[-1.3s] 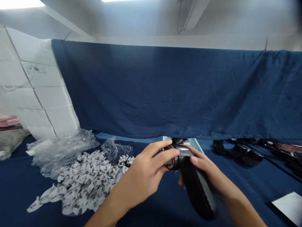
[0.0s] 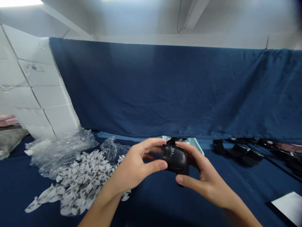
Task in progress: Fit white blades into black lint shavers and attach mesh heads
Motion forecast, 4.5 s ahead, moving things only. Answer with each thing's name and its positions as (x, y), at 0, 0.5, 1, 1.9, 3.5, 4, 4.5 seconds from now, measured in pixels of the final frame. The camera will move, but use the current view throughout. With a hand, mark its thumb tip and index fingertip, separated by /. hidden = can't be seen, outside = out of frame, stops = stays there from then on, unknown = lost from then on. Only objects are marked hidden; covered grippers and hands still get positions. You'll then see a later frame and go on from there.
black lint shaver: (178, 161) (169, 171) (173, 178) (207, 218) hidden hidden outside
round mesh shaver head: (164, 157) (161, 159) (158, 162) (174, 156) hidden hidden hidden
left hand: (168, 161)/(166, 139) (158, 147)/(163, 161) (163, 161)/(167, 161) outside/(181, 168) unknown
right hand: (178, 175)/(176, 144) (167, 189)/(173, 154) (170, 198)/(176, 155) (206, 185)/(193, 146) unknown

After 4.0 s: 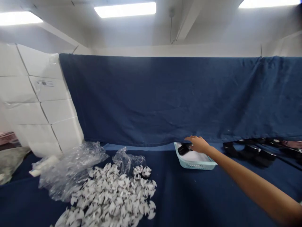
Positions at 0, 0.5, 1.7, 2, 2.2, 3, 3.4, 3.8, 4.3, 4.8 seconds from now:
black lint shaver: (184, 149) (187, 154) hidden hidden outside outside outside outside outside outside
white shaver blade: hidden hidden hidden hidden hidden (188, 192) (204, 211) (208, 217) (209, 218) (209, 220)
right hand: (188, 144)/(185, 140) (189, 154)/(187, 148) outside unknown

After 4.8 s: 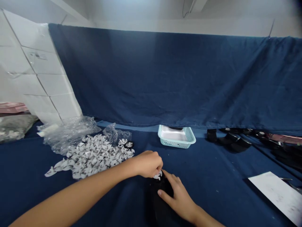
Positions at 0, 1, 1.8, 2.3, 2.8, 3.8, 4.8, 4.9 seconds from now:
black lint shaver: (162, 197) (159, 210) (163, 203) (166, 200) (162, 199) (163, 197) (164, 199) (164, 200)
left hand: (157, 170)/(160, 177) (153, 173)/(166, 177) (156, 174)/(160, 178) (158, 175)/(161, 179) (163, 168)/(160, 177) (161, 174)/(148, 185) (164, 167)/(154, 180) (165, 165)/(160, 178)

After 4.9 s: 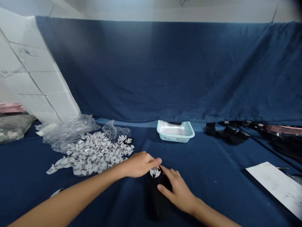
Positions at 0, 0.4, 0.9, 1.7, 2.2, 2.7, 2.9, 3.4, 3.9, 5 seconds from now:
black lint shaver: (159, 192) (159, 193) (158, 193) (159, 193) (159, 194) (161, 193) (161, 195) (160, 196) (162, 200) (180, 160)
round mesh shaver head: (128, 141) (128, 141) (128, 141) (128, 140) (128, 140) (132, 138) (127, 137) (139, 159) (156, 181) (173, 157)
left hand: (162, 159)/(158, 172) (161, 161)/(158, 176) (159, 163)/(149, 175) unknown
right hand: (161, 186)/(159, 166) (160, 187)/(158, 168) (160, 187)/(158, 169) (160, 187)/(158, 169) (160, 188)/(158, 170) (161, 189)/(158, 170) (161, 189)/(158, 171) (161, 191)/(159, 174) (160, 191)/(156, 177) (183, 166)/(189, 154)

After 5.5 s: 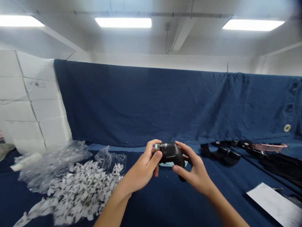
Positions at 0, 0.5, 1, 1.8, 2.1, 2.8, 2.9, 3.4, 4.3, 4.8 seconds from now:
black lint shaver: (172, 156) (167, 155) (171, 161) (173, 160) (177, 162) (183, 167) (185, 166) (179, 158) (174, 164) (172, 163)
round mesh shaver head: (157, 152) (156, 153) (157, 152) (158, 154) (161, 154) (165, 156) (167, 155) (164, 156) (159, 163) (158, 162)
left hand: (161, 152)/(162, 145) (157, 151)/(159, 144) (161, 165)/(159, 144) (163, 169)/(158, 143) (165, 168)/(161, 144) (166, 173)/(167, 147) (169, 175)/(168, 146) (167, 166)/(164, 144) (161, 155)/(166, 152) (158, 149)/(165, 156)
right hand: (173, 168)/(176, 145) (170, 164)/(169, 146) (169, 168)/(170, 144) (172, 170)/(173, 142) (174, 169)/(174, 143) (180, 169)/(176, 145) (182, 168)/(179, 144) (180, 175)/(180, 143) (181, 172)/(177, 153) (176, 176)/(176, 149)

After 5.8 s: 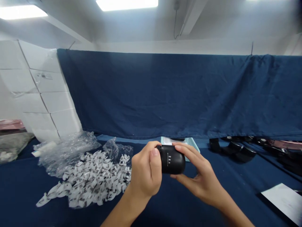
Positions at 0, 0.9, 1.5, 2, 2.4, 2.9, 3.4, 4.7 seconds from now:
black lint shaver: (173, 160) (171, 159) (186, 170) (187, 164) (181, 162) (182, 159) (190, 167) (180, 160)
round mesh shaver head: (159, 156) (158, 155) (167, 150) (168, 153) (165, 155) (167, 157) (171, 155) (166, 158)
left hand: (155, 151)/(165, 148) (154, 143)/(164, 146) (170, 158)/(169, 137) (174, 165)/(170, 138) (170, 168)/(168, 141) (173, 159)/(174, 149) (177, 170)/(175, 141) (172, 170)/(172, 146)
right hand: (174, 175)/(174, 147) (175, 168)/(177, 148) (183, 168)/(179, 143) (185, 173)/(182, 140) (180, 180)/(181, 141) (182, 175)/(184, 144) (186, 167)/(181, 140) (179, 176)/(180, 148)

